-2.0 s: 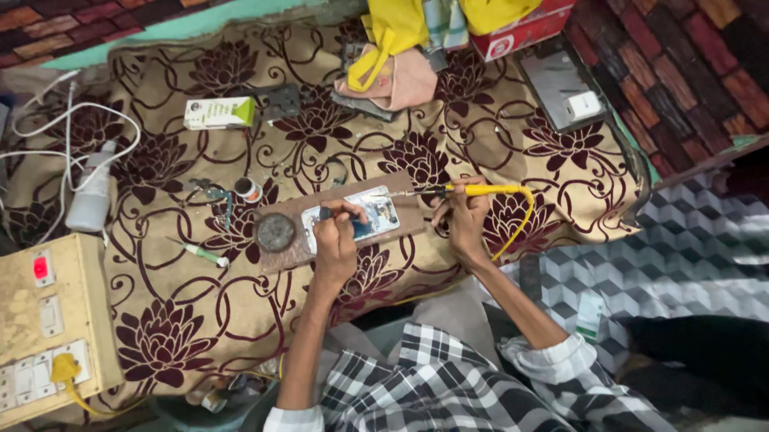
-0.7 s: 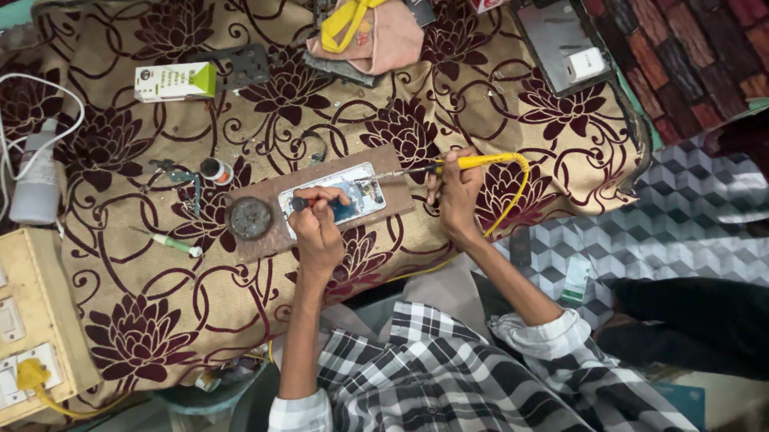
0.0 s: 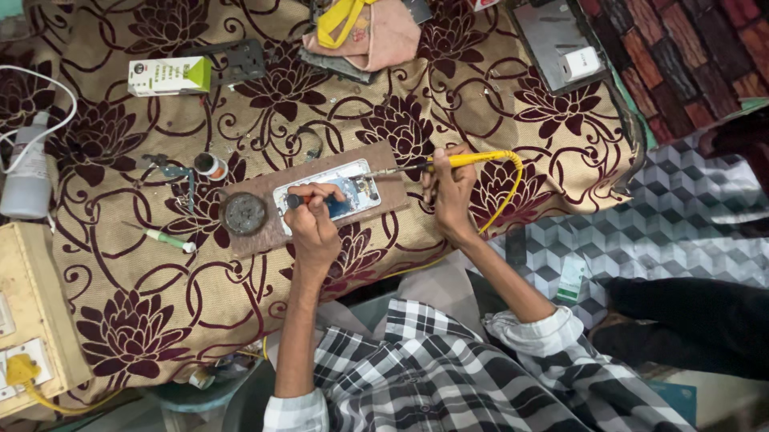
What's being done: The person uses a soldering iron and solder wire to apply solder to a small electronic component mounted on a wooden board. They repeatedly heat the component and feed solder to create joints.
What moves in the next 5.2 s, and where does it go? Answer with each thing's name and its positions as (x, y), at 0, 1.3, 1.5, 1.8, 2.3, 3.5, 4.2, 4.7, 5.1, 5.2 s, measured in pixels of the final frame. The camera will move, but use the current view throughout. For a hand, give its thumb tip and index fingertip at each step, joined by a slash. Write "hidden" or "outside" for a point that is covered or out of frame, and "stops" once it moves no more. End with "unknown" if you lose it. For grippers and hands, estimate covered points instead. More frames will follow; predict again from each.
orange screwdriver with gray cap: (306, 200) (313, 202) (314, 202) (316, 200) (318, 199) (318, 195) (317, 177) stops
left hand: (319, 192)/(331, 199) (322, 195)/(326, 198) (323, 195)/(326, 197) (323, 194)/(329, 198) (323, 193)/(332, 196) (328, 192)/(338, 192) (325, 177)/(334, 181) (320, 181)/(328, 186) (316, 177)/(332, 180) (317, 177)/(334, 181)

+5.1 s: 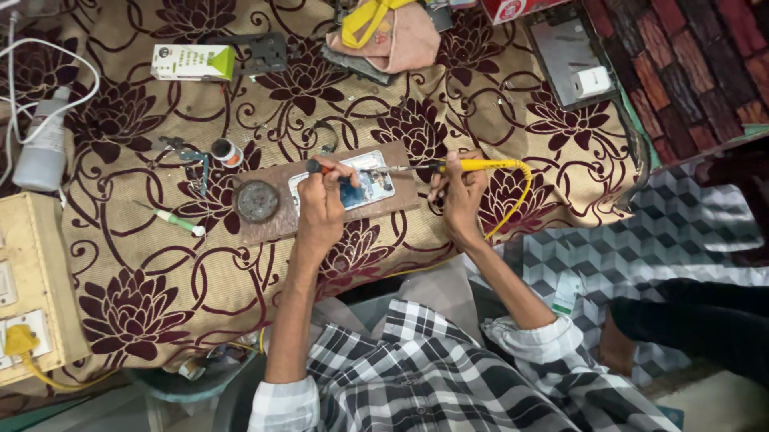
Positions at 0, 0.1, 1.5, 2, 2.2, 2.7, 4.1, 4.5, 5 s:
left hand: (333, 169)/(347, 173) (334, 168)/(348, 174) (336, 174)/(350, 173) (335, 170)/(349, 173) (338, 173)/(351, 175) (349, 170)/(357, 177) (333, 169)/(346, 175) stops

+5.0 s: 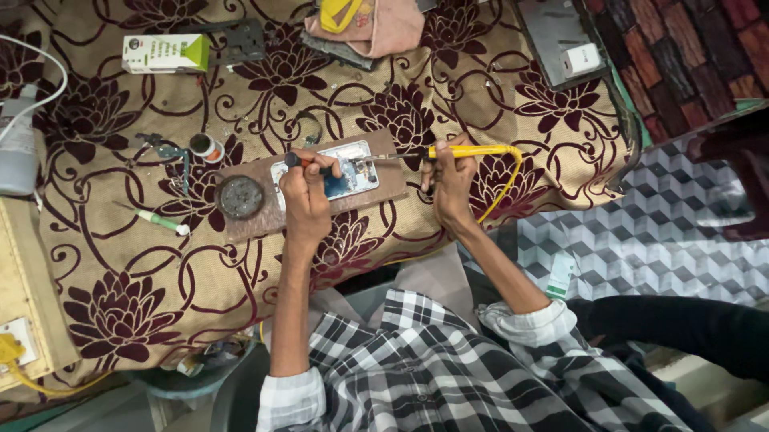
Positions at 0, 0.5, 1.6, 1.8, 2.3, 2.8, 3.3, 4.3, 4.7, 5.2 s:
yellow soldering iron: (443, 152) (447, 148) (447, 149) (454, 146) (464, 145) (459, 140) (443, 146) (443, 149) stops
right hand: (442, 140)/(443, 153) (447, 139)/(447, 149) (446, 141)/(446, 149) (455, 135)/(454, 147) (465, 139)/(463, 140) (461, 135)/(457, 132) (442, 136)/(432, 142) (444, 139)/(439, 146) (445, 138)/(437, 147) (436, 140)/(437, 153)

